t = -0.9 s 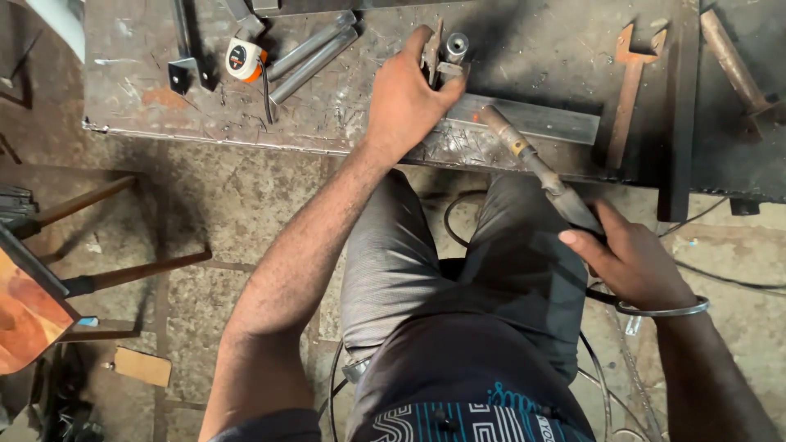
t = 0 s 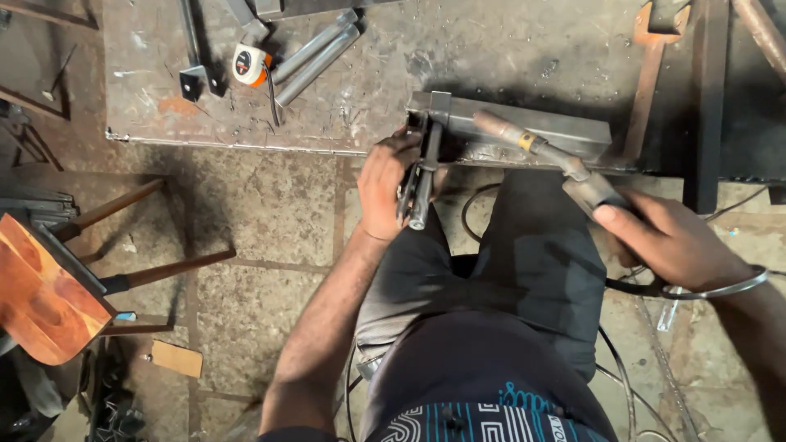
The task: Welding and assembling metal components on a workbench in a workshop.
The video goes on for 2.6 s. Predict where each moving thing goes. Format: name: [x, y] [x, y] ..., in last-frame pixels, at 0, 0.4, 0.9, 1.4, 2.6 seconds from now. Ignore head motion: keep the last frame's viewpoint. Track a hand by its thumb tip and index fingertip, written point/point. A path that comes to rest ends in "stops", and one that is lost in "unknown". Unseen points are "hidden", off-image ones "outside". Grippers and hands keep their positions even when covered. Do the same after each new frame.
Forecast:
MIG welding torch: [580, 176] [549, 172] [557, 161] [563, 156] [740, 36]
square steel tube assembly with clamped pipe and locking pliers: [473, 128] [467, 131] [479, 132] [478, 132] [492, 99]
left hand: [439, 173]/[417, 150] [440, 183]/[418, 164] [437, 192]/[425, 166] [434, 183]/[422, 160] [463, 70]/[447, 11]
right hand: [598, 207]/[601, 214] [563, 202]/[604, 227] [573, 190]/[606, 212] [578, 182]/[600, 197] outside/[719, 19]

